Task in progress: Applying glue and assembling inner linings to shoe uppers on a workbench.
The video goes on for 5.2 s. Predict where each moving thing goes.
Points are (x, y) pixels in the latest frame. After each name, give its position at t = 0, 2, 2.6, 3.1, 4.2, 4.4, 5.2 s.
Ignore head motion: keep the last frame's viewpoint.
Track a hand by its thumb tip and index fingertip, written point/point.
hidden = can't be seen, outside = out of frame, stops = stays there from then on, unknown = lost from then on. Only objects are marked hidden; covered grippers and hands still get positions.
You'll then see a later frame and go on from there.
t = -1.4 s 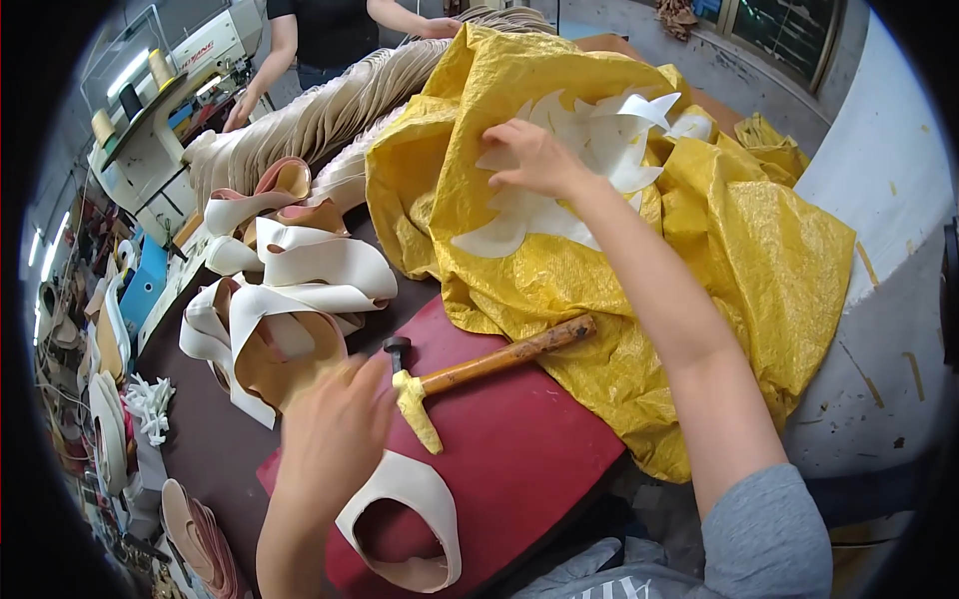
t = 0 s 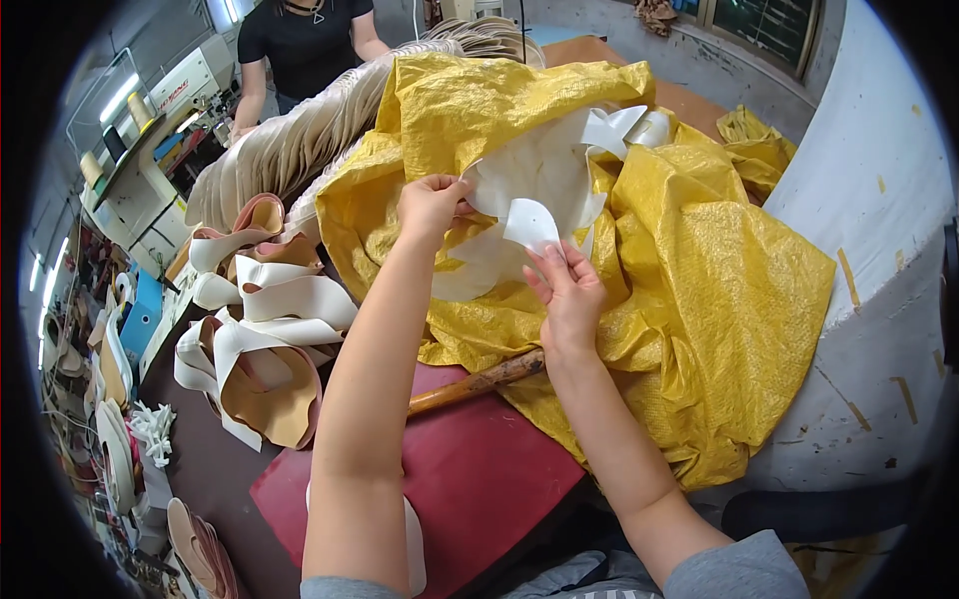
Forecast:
white crescent-shaped adhesive toe piece: (532, 226) (310, 536) (319, 541) (294, 511) (378, 523) (377, 521) (378, 512)
yellow woven plastic sack: (599, 255) (589, 272) stops
left hand: (467, 184)/(465, 188) (304, 538)/(303, 542) (329, 542)/(316, 546) (310, 541)/(291, 529) (373, 557)/(361, 556) (373, 559)/(359, 562) (378, 555)/(355, 545)
right hand: (549, 249)/(550, 243) (334, 536)/(313, 538) (334, 533)/(320, 539) (519, 501)/(543, 515) (416, 512)/(404, 494) (411, 509)/(408, 490) (419, 503)/(412, 487)

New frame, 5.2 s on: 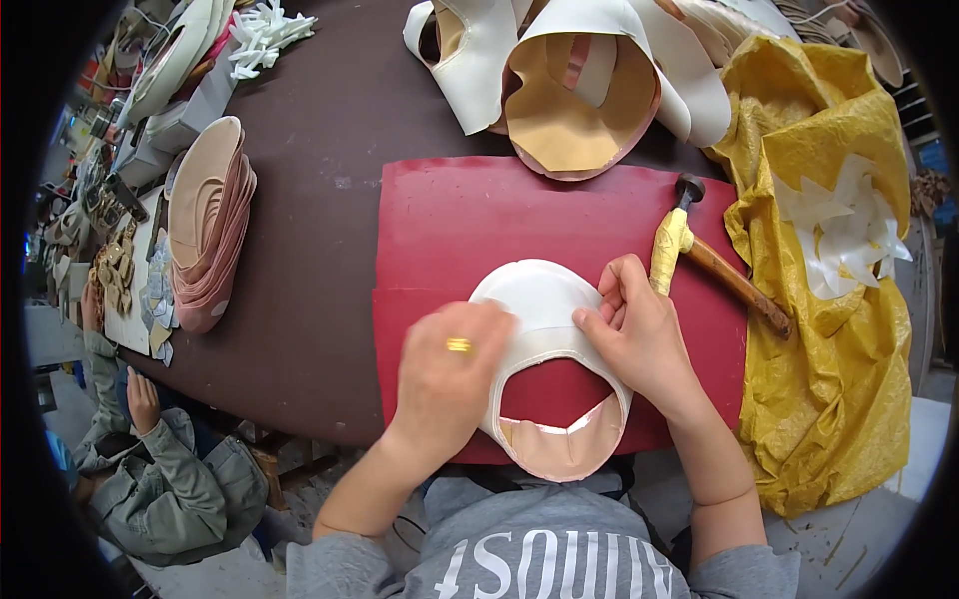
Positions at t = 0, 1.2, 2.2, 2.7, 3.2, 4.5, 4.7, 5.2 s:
pink shoe upper with white backing and tan lining: (550, 370) (499, 358) (545, 467) (513, 433) (400, 486) (514, 468) (541, 517) (543, 438)
white crescent-shaped adhesive toe piece: (536, 295) (463, 279) hidden hidden hidden hidden hidden hidden
left hand: (478, 343)/(474, 316) (440, 336)/(395, 295) (536, 470)/(564, 475) (414, 341)/(399, 299) (417, 383)/(418, 319) (401, 408)/(445, 389) (421, 399)/(464, 383) (464, 401)/(484, 364)
right hand: (587, 319)/(604, 298) (699, 439)/(699, 414) (688, 418)/(676, 416) (595, 417)/(609, 391) (466, 522)/(464, 521) (609, 312)/(576, 305) (680, 318)/(602, 341) (578, 306)/(568, 322)

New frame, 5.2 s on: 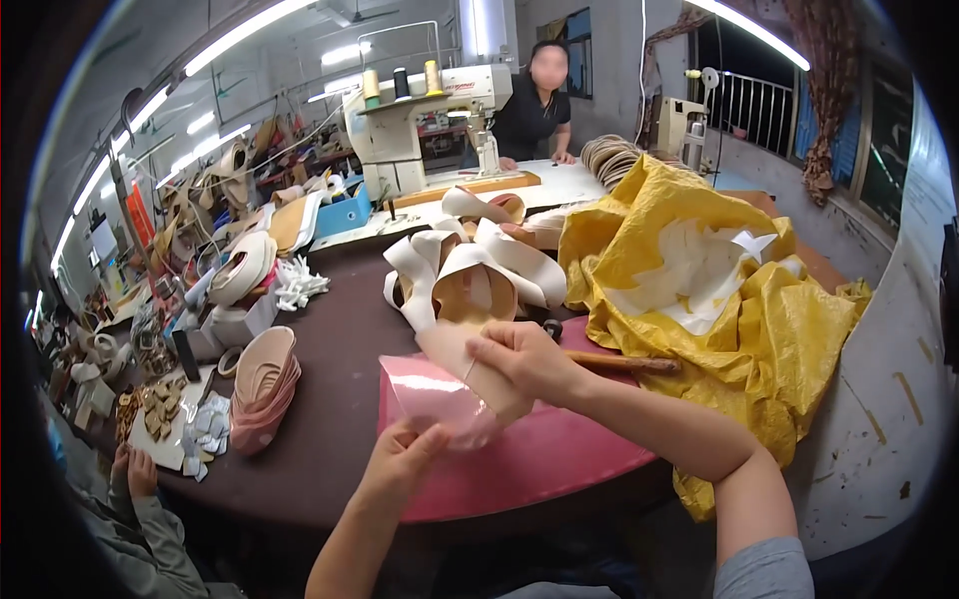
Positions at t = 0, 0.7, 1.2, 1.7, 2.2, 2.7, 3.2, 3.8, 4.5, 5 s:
pink shoe upper with white backing and tan lining: (457, 383) (462, 424) (453, 441) (456, 361) (448, 419) (451, 407) (451, 400) (449, 403) (443, 398) (440, 404)
left hand: (434, 432)/(446, 414) (467, 457)/(477, 446) (434, 449)/(447, 415) (445, 401)/(454, 393) (450, 455)/(453, 451) (462, 445)/(455, 446) (473, 451)/(467, 425) (494, 467)/(489, 438) (494, 456)/(496, 430) (465, 475)/(469, 452)
right hand: (469, 342)/(473, 360) (523, 432)/(520, 426) (501, 419)/(511, 417) (492, 384)/(500, 387) (499, 434)/(502, 438) (486, 431)/(491, 434) (491, 425)/(485, 421) (508, 419)/(512, 415) (517, 416)/(522, 411) (507, 433)/(506, 430)

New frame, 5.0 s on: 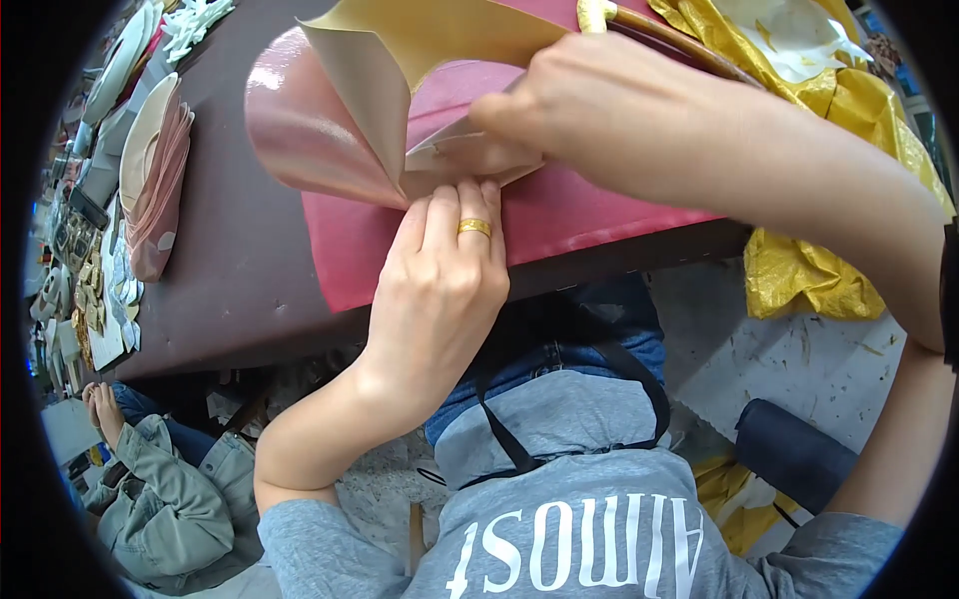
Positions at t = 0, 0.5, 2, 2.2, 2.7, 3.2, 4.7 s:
pink shoe upper with white backing and tan lining: (402, 102) (403, 117) (420, 82) (471, 82) (469, 75) (425, 130) (459, 119)
left hand: (468, 232)/(470, 186) (473, 248)/(480, 197) (522, 207)/(541, 163) (515, 212)/(534, 167) (552, 185)/(566, 144) (430, 274)/(443, 223) (514, 253)/(504, 184)
right hand: (547, 144)/(545, 138) (544, 122)/(549, 120) (575, 108)/(577, 105) (592, 109)/(594, 104) (616, 118)/(612, 107) (505, 153)/(505, 138) (555, 134)/(543, 121)

